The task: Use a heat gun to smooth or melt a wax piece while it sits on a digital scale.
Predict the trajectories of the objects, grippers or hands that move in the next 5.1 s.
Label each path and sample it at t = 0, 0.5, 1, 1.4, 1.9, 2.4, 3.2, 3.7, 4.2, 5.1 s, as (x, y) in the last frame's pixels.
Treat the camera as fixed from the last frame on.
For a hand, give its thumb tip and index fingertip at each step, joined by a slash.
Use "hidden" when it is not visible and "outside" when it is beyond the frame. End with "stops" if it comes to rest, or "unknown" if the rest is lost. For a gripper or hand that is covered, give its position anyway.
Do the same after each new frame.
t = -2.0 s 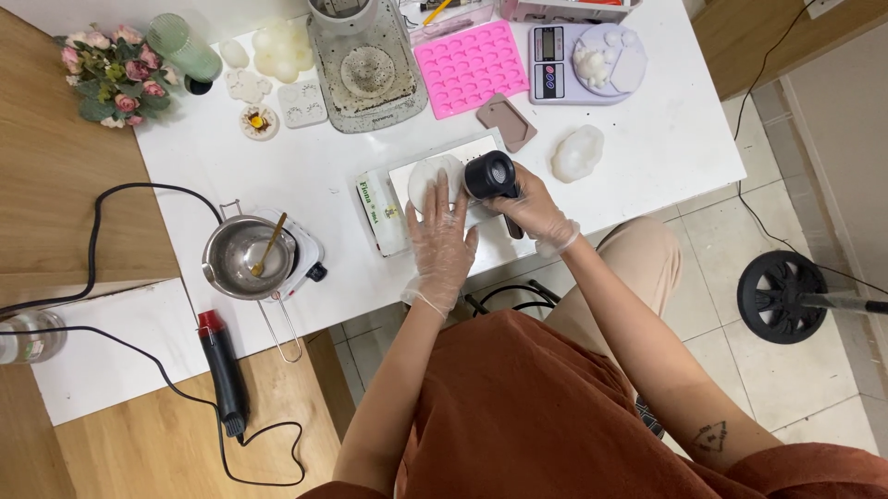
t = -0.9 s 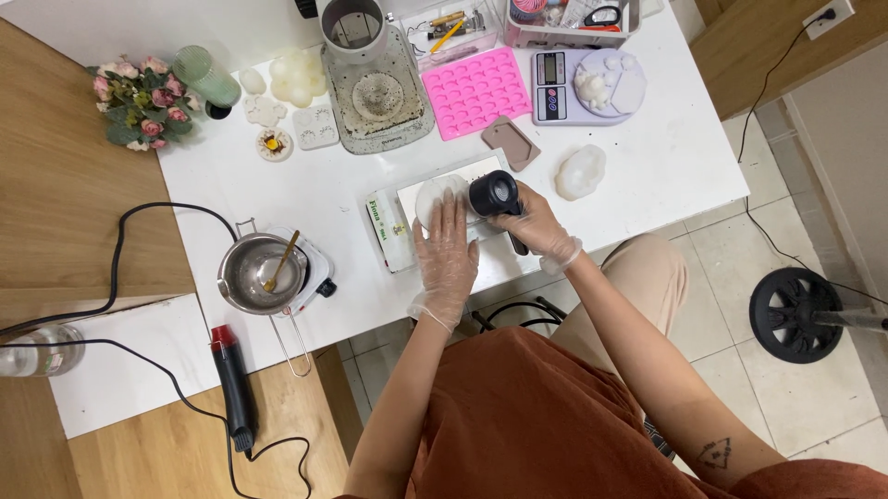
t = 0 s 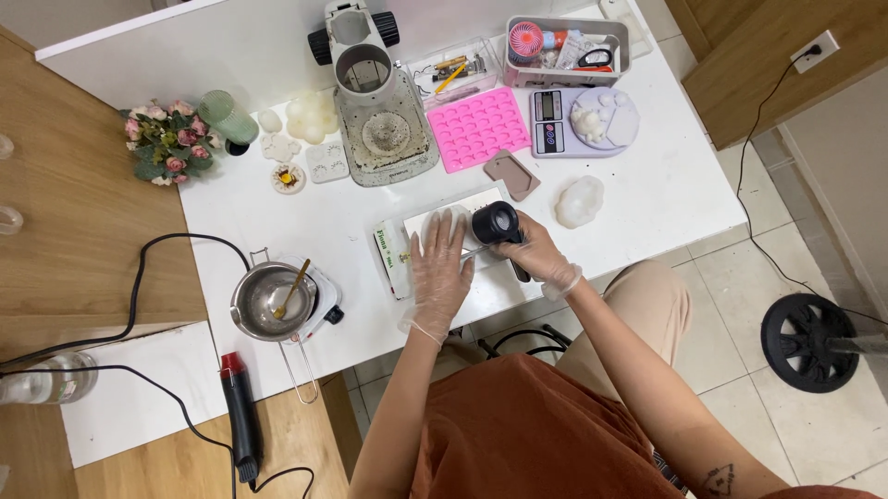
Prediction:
left hand: (469, 263)/(458, 218) (467, 262)/(463, 218) (471, 268)/(460, 223) (481, 261)/(450, 205) (478, 263)/(444, 198) (481, 263)/(448, 197) (480, 261)/(452, 197) (481, 269)/(455, 204) stops
right hand: (496, 249)/(493, 217) (495, 251)/(494, 219) (497, 258)/(493, 225) (493, 257)/(487, 226) (495, 261)/(487, 232) (492, 257)/(486, 229) (493, 256)/(486, 230) (497, 262)/(491, 238) stops

